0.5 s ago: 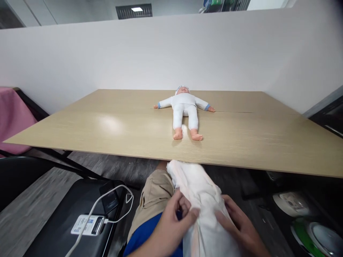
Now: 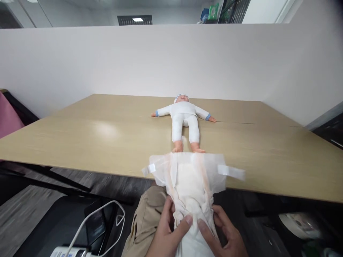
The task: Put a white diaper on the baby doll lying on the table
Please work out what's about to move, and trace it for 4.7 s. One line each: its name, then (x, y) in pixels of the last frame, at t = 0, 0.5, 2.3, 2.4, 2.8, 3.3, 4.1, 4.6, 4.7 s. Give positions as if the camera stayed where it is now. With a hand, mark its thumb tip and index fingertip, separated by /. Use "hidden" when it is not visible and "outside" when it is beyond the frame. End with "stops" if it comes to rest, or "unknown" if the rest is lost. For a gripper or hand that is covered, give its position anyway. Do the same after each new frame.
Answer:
baby doll in white outfit: (184, 115) (184, 115) (184, 105) (184, 105) (182, 109) (184, 114) stops
white diaper: (192, 200) (183, 186) hidden hidden (183, 134) stops
left hand: (193, 216)/(183, 190) (189, 207)/(183, 186) (196, 103)/(199, 96) (196, 103)/(199, 97) (196, 118)/(201, 110) (174, 141)/(182, 136) (163, 139)/(176, 140) (179, 152)/(177, 134) (176, 146)/(176, 136)
right hand: (200, 221)/(201, 214) (188, 188)/(184, 171) unknown

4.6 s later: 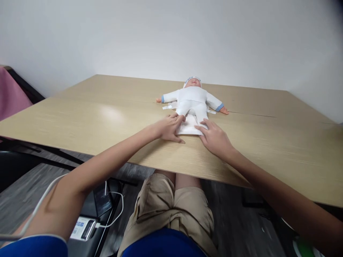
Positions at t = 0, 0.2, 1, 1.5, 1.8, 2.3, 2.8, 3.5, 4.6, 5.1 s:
white diaper: (190, 124) (190, 123) (190, 104) (191, 113) (192, 114) (193, 116) (191, 116) stops
left hand: (185, 143)/(184, 124) (182, 137)/(183, 126) (186, 89)/(184, 92) (183, 97)/(179, 100) (207, 103)/(204, 99) (209, 112)/(204, 106) (208, 115)/(204, 106) (207, 115)/(203, 101) (170, 112)/(171, 110) (170, 115)/(165, 115)
right hand: (201, 134)/(195, 126) (204, 131)/(195, 127) (195, 90)/(197, 96) (203, 105)/(204, 103) (213, 118)/(217, 119) (213, 120)/(217, 124) (216, 114)/(222, 120) (200, 101)/(206, 106) (183, 104)/(184, 102) (180, 105)/(186, 97)

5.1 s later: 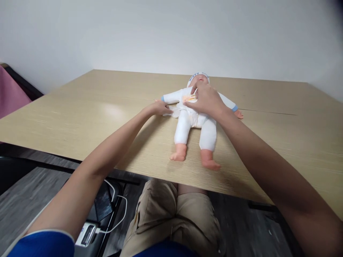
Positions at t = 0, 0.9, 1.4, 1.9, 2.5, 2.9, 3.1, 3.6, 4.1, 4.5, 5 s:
left hand: (173, 114)/(167, 114) (193, 93)/(191, 91) (189, 94)/(185, 96) (186, 93)/(181, 93) (193, 128)/(189, 125) (195, 126)/(188, 126) (194, 125)/(190, 125) (193, 126)/(190, 126) (194, 127)/(188, 118) (192, 125)/(182, 114) (194, 124)/(194, 119)
right hand: (184, 102)/(191, 93) (184, 101)/(195, 101) (192, 95)/(197, 101) (200, 96)/(199, 87) (204, 130)/(204, 129) (199, 129)/(201, 130) (199, 129)/(201, 128) (198, 132)/(200, 128) (196, 131)/(201, 128) (199, 128)/(205, 122) (200, 126)/(201, 127)

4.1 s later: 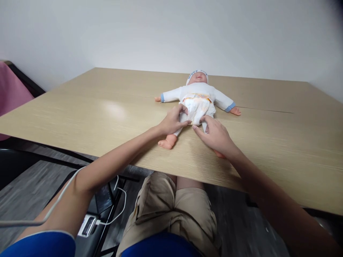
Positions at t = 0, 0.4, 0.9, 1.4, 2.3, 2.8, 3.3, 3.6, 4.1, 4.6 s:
baby doll in white outfit: (197, 98) (197, 98) (197, 98) (197, 98) (197, 98) (194, 97) outside outside (190, 253) (189, 256)
white diaper: (197, 108) (195, 109) (196, 111) (196, 111) (195, 111) (194, 112) outside outside outside outside
left hand: (191, 122)/(187, 114) (190, 121)/(180, 110) (192, 119)/(192, 115) (192, 115)/(190, 114) (174, 105)/(172, 97) (178, 96)/(172, 94) (177, 252)/(176, 207) outside/(163, 233) outside/(153, 229) (111, 226)/(119, 219)
right hand: (194, 127)/(199, 125) (197, 124)/(203, 119) (198, 122)/(198, 123) (201, 117)/(203, 120) (222, 108)/(225, 103) (213, 99)/(213, 100) (247, 187)/(236, 162) (226, 239)/(205, 210) (208, 219)/(199, 203) (209, 235)/(202, 224)

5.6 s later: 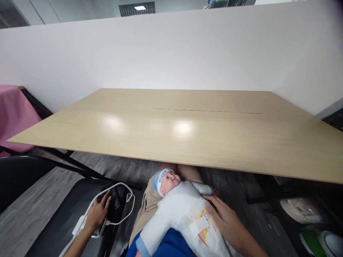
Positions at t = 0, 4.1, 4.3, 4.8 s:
baby doll in white outfit: (190, 214) (179, 214) (180, 212) (179, 211)
white diaper: (205, 228) (190, 171) stops
left hand: (109, 200)/(108, 192) (228, 255)/(228, 237) outside/(229, 236) outside/(230, 242)

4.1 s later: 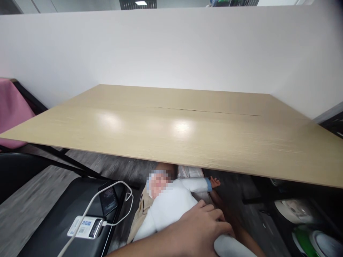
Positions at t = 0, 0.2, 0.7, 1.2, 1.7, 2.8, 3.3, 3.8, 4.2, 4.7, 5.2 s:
baby doll in white outfit: (180, 216) (180, 214) (179, 213) (174, 219) (222, 238) (201, 154) (196, 138) (192, 124) (191, 113) (191, 107) (191, 106)
left hand: outside/(229, 240) outside/(230, 239) outside/(231, 246) outside (158, 206)/(160, 182) (170, 145)/(162, 139) (170, 131)/(163, 126) (169, 119)/(163, 115) (168, 111)/(163, 105) (168, 106)/(164, 100) (167, 107)/(163, 101)

